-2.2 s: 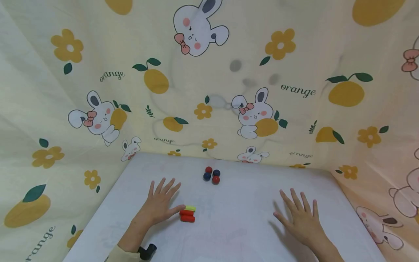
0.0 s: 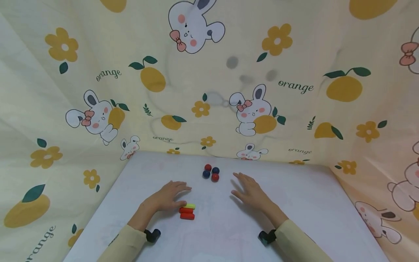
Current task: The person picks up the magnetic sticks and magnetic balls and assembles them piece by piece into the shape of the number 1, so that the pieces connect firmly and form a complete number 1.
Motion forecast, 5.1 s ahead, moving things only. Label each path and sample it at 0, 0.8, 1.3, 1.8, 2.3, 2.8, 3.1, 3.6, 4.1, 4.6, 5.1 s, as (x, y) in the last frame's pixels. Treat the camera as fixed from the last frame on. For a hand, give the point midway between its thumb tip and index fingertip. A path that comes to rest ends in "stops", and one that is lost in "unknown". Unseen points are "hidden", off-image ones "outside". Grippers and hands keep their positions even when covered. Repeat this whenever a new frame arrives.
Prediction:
yellow-green magnetic stick: (190, 206) (190, 206) (190, 206) (190, 205) (194, 200) (198, 196) (199, 193) (204, 192) (210, 191) (218, 193) (224, 193)
red magnetic ball: (215, 178) (215, 178) (215, 178) (215, 177) (214, 178) (216, 178) (216, 178) (221, 177) (227, 177) (231, 180) (233, 180)
left hand: (192, 197) (193, 202) (192, 205) (192, 205) (197, 201) (201, 196) (203, 193) (208, 194) (214, 194) (223, 196) (229, 195)
right hand: (236, 183) (227, 179) (222, 179) (219, 178) (218, 178) (219, 179) (220, 179) (224, 177) (231, 176) (236, 179) (237, 179)

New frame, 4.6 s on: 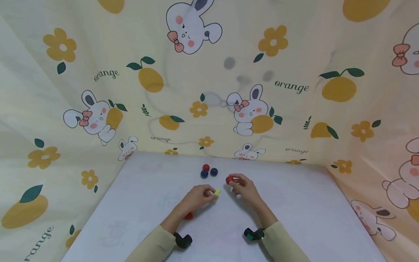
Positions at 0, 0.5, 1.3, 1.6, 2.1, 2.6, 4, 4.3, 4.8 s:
yellow-green magnetic stick: (216, 193) (222, 192) (226, 191) stops
left hand: (220, 195) (227, 195) (229, 193) (229, 193) (230, 193) (230, 193) (224, 192) (217, 186) (209, 177)

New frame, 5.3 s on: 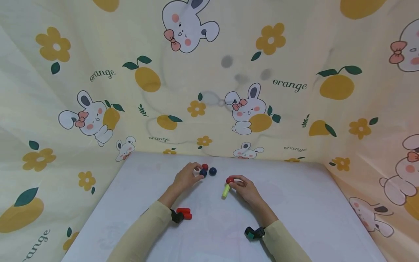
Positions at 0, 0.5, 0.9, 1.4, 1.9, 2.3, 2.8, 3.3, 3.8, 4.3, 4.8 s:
blue magnetic ball: (204, 172) (203, 173) (203, 173) (201, 176) (201, 176) (202, 178) (206, 183) (208, 188) (212, 192) (216, 196) (219, 198)
left hand: (206, 173) (208, 174) (207, 175) (206, 176) (206, 177) (208, 179) (211, 184) (213, 189) (217, 193) (221, 197) (223, 199)

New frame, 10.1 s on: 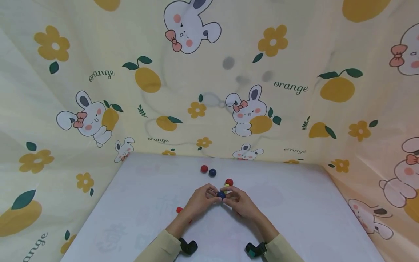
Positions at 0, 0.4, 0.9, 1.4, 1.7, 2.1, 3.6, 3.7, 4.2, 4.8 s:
yellow-green magnetic stick: (226, 187) (227, 187) (230, 184) (232, 183) stops
red magnetic ball: (229, 182) (230, 181) (234, 179) (235, 178) stops
blue magnetic ball: (221, 195) (223, 195) (226, 192) (228, 190) stops
red magnetic stick: (179, 210) (179, 210) (179, 210) (179, 210) (179, 210) (185, 214) (187, 211) (188, 210) (192, 204) (202, 201)
left hand: (223, 195) (221, 195) (215, 193) (203, 197) (197, 202) (189, 210) (189, 209) (189, 209) (194, 205) (203, 202)
right hand: (226, 195) (227, 194) (230, 190) (232, 188) stops

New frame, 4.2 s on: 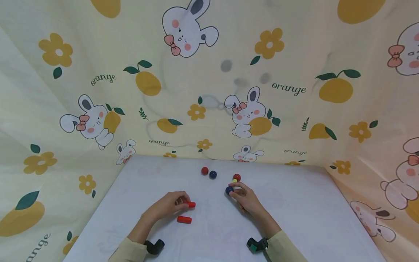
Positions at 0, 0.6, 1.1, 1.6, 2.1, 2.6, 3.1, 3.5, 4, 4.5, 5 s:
red magnetic stick: (190, 205) (200, 202) (209, 199) (217, 198) (222, 199) stops
left hand: (194, 206) (203, 203) (212, 201) (221, 200) (225, 202) (228, 202) (229, 200) (229, 199) (229, 199) (228, 198) (221, 193)

